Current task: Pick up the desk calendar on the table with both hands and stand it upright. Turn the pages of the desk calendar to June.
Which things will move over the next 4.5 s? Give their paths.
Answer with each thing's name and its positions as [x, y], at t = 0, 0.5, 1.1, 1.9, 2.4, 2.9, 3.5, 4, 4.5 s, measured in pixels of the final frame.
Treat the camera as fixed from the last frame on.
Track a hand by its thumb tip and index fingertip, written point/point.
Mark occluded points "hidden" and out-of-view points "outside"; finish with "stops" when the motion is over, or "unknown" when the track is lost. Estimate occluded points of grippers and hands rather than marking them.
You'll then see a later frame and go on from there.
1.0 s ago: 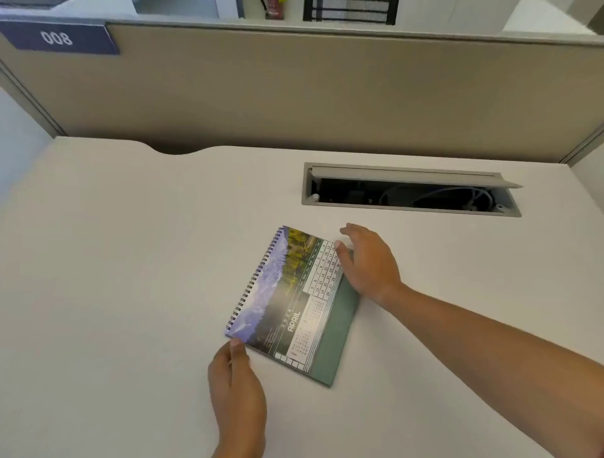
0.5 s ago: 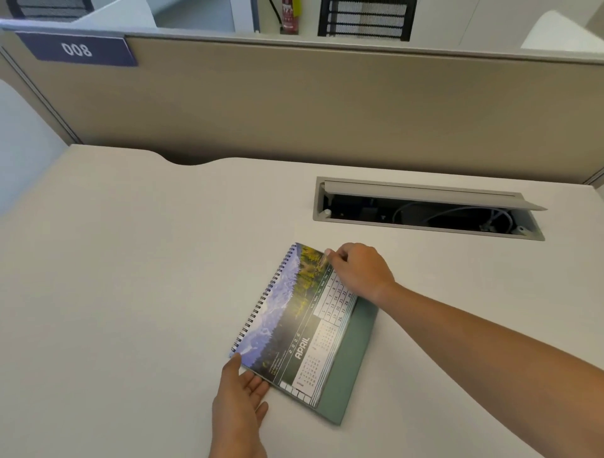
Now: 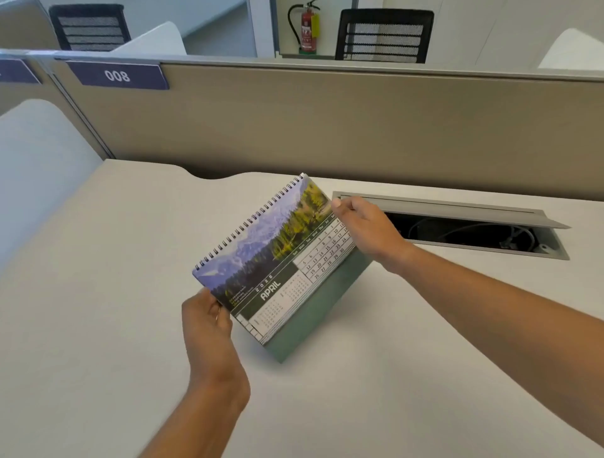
spiral-bound desk calendar: [281, 265] [263, 229] [272, 227] [278, 241] [274, 243] [266, 245] [263, 234] [264, 230] [265, 227]
left hand: [209, 291]/[229, 289] [211, 253]/[218, 239] [235, 266]/[218, 250] [231, 285]/[252, 286] [204, 276]/[243, 277] [229, 286]/[243, 281] [170, 212]/[214, 211] [181, 226]/[209, 242] [193, 220]/[219, 224]
right hand: [332, 199]/[330, 213] [322, 179]/[313, 193] [328, 213]/[324, 207] [342, 210]/[340, 220] [388, 150]/[342, 194] [305, 117]/[293, 127] [364, 175]/[354, 180] [329, 172]/[320, 182] [330, 171]/[321, 184]

